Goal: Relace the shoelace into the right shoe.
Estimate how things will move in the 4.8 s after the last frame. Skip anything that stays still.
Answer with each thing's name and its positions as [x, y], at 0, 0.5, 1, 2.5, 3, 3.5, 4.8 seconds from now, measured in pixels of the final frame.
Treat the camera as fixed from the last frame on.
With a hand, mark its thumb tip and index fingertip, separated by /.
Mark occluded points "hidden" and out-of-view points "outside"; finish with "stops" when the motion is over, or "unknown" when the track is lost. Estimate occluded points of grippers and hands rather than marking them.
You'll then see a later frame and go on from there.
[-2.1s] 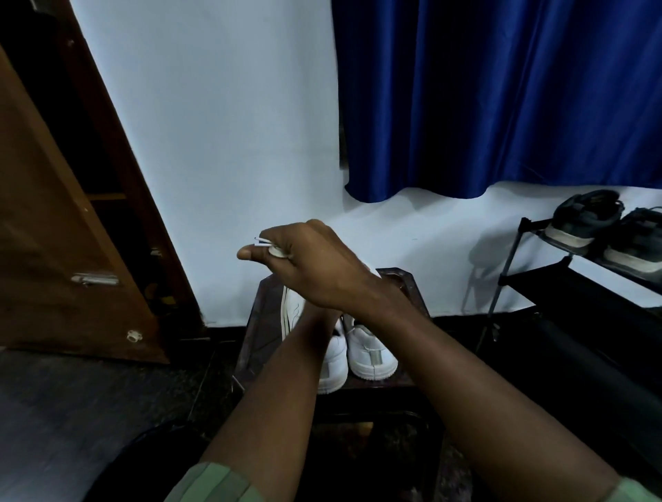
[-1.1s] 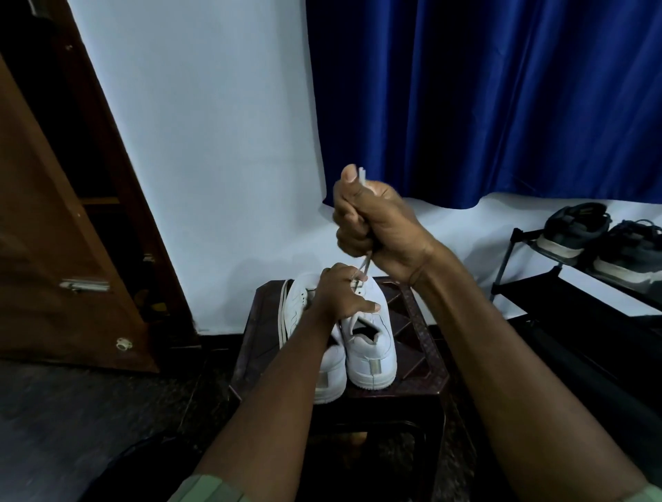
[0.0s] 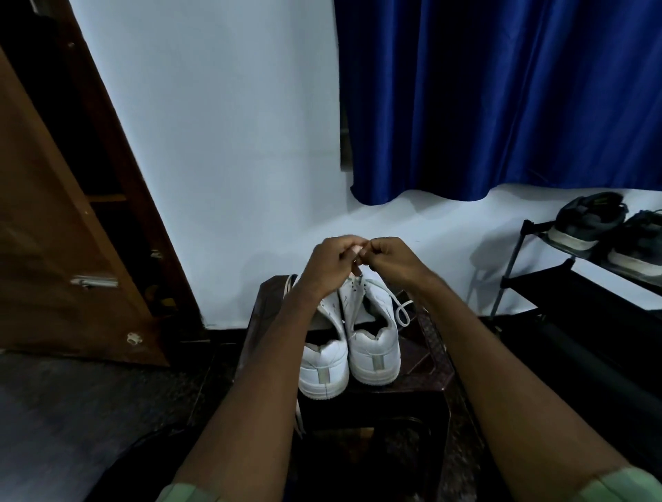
white shoelace: [374, 284] [367, 279] [359, 277] [364, 277] [371, 280] [372, 277] [390, 272]
left hand: [355, 251]/[364, 248] [360, 255]/[363, 256] [330, 253]/[334, 254] [357, 279]/[361, 278] [356, 282]/[365, 283] [367, 282]/[364, 280] [352, 251]/[365, 249]
right hand: [362, 251]/[361, 266] [366, 257]/[361, 268] [371, 260]/[363, 271] [378, 286]/[383, 281] [381, 295]/[372, 287] [374, 287]/[374, 285] [392, 256]/[390, 257]

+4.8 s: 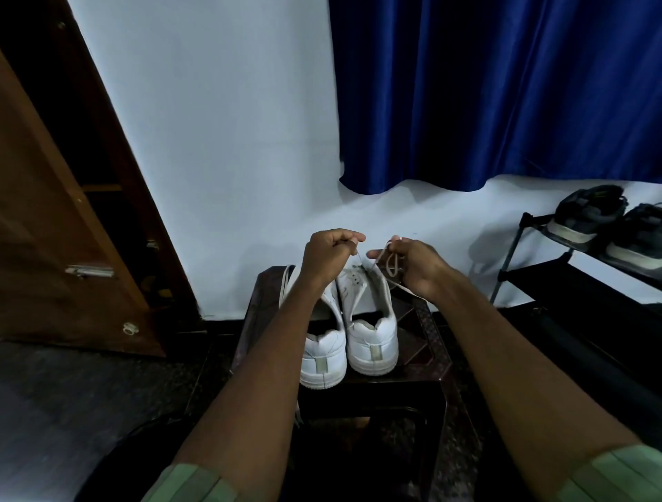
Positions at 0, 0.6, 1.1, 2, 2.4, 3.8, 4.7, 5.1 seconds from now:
white shoelace: [389, 263] [392, 272] [400, 303] [393, 269] [381, 262] [387, 274] [360, 270] [354, 270]
left hand: [351, 242]/[364, 239] [369, 278]/[373, 250] [360, 273]/[370, 260] [368, 233]/[377, 254] [357, 224]/[361, 237] [350, 238]/[352, 258] [348, 275]/[338, 272] [343, 280]/[342, 274]
right hand: [391, 247]/[389, 248] [404, 234]/[405, 246] [391, 285]/[403, 267] [380, 229]/[376, 238] [388, 248]/[394, 249] [386, 253]/[379, 258] [366, 270]/[363, 270] [364, 273]/[362, 276]

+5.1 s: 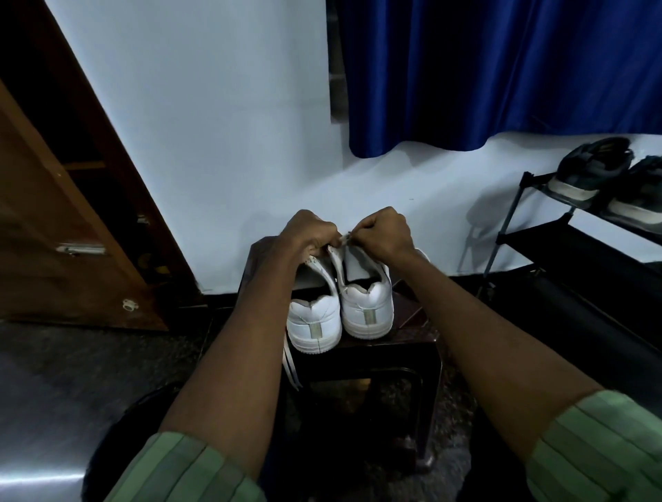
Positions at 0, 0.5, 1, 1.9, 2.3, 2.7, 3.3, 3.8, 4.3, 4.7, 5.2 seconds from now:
white shoelace: [348, 236] [348, 237] [356, 235] [354, 232] [353, 232] [342, 233] [343, 235] [372, 227] [365, 216] [373, 235] [368, 237]
left hand: [336, 246]/[336, 241] [336, 237]/[331, 240] [312, 193]/[324, 200] [343, 210]/[325, 228] [343, 227]/[325, 223] [335, 198]/[329, 222] [309, 199]/[306, 202] [360, 183]/[362, 212] [321, 178]/[330, 163] [335, 198]/[344, 192] [337, 203]/[348, 198]
right hand: [358, 238]/[356, 242] [347, 244]/[350, 242] [369, 236]/[365, 229] [359, 205]/[375, 227] [364, 229]/[358, 215] [350, 238]/[351, 228] [361, 244]/[372, 248] [361, 205]/[353, 203] [389, 223]/[392, 225] [363, 213]/[362, 216] [361, 220]/[361, 223]

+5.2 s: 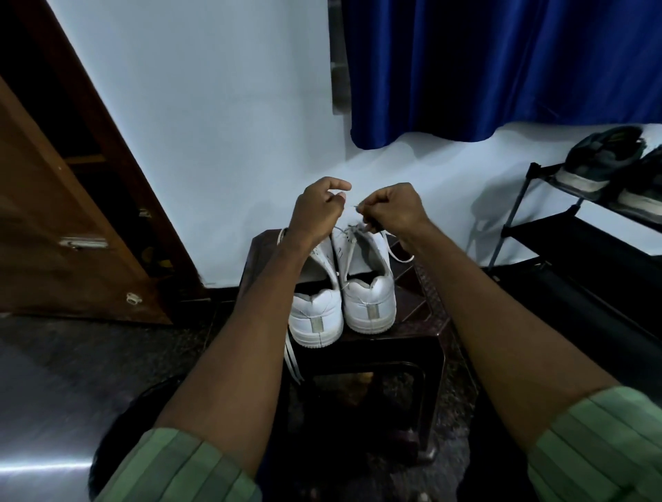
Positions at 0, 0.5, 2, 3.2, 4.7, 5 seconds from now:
white shoelace: [370, 230] [375, 234] [351, 222] [354, 218] [353, 228] [345, 234]
left hand: [339, 195]/[350, 190] [357, 208]/[350, 205] [327, 231]/[331, 237] [348, 218]/[327, 226] [341, 237]/[337, 227] [344, 224]/[341, 234]
right hand: [363, 213]/[363, 215] [361, 218]/[360, 219] [351, 237]/[349, 226] [361, 192]/[368, 204] [362, 235]/[361, 231] [360, 224]/[355, 223]

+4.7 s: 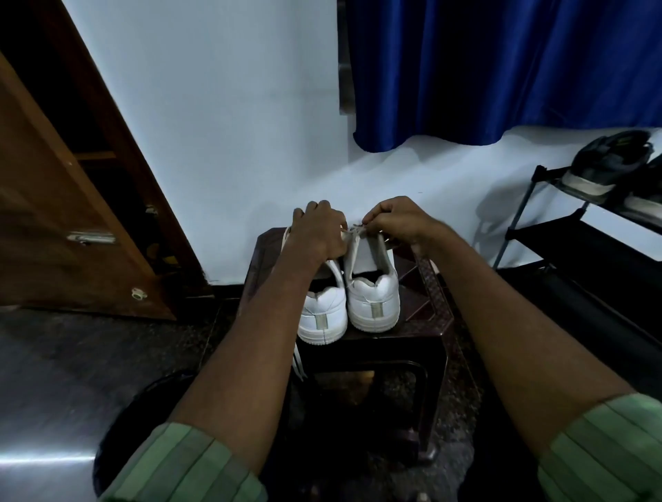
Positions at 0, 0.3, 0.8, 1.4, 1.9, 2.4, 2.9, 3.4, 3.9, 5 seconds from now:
left hand: [346, 236]/[342, 226] [349, 223]/[346, 233] [345, 189]/[349, 204] [349, 181]/[350, 206] [348, 176]/[349, 202] [341, 187]/[351, 186] [363, 222]/[365, 215] [372, 233]/[370, 226] [368, 230]/[371, 227] [357, 199]/[348, 210]
right hand: [367, 235]/[366, 230] [366, 223]/[360, 223] [372, 197]/[374, 189] [360, 200]/[355, 203] [380, 194]/[374, 195] [355, 217]/[369, 218] [389, 241]/[378, 237] [388, 248]/[375, 239] [375, 238]/[374, 234] [385, 236]/[392, 242]

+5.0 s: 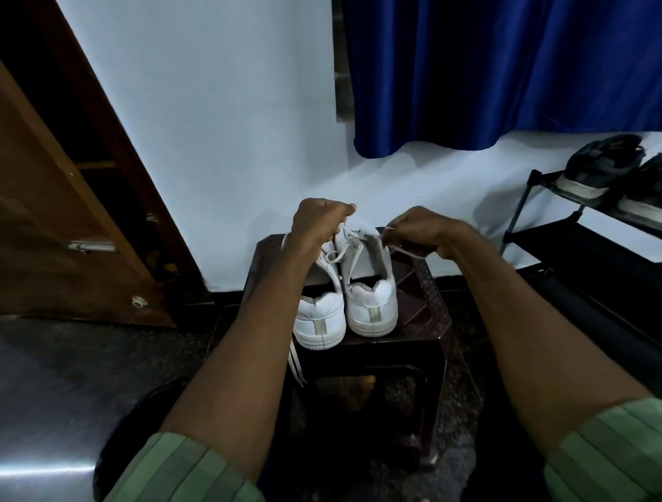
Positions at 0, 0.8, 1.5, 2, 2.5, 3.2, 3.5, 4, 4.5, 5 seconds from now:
white shoelace: [359, 236] [383, 230] [373, 242] [371, 237] [372, 235] [376, 239] [373, 232] [374, 231] [368, 224] [366, 234]
left hand: [353, 206]/[345, 217] [344, 246]/[331, 248] [343, 206]/[344, 224] [351, 189]/[347, 213] [355, 190]/[359, 212] [350, 204]/[360, 208] [358, 229]/[361, 223] [370, 234]/[374, 231] [375, 239]/[377, 232] [342, 189]/[336, 185]
right hand: [381, 241]/[389, 247] [395, 216]/[405, 222] [376, 224]/[374, 208] [362, 198]/[363, 199] [368, 209]/[361, 202] [367, 228]/[374, 233] [381, 242]/[377, 246] [389, 253]/[378, 246] [385, 250]/[380, 245] [392, 251]/[400, 252]

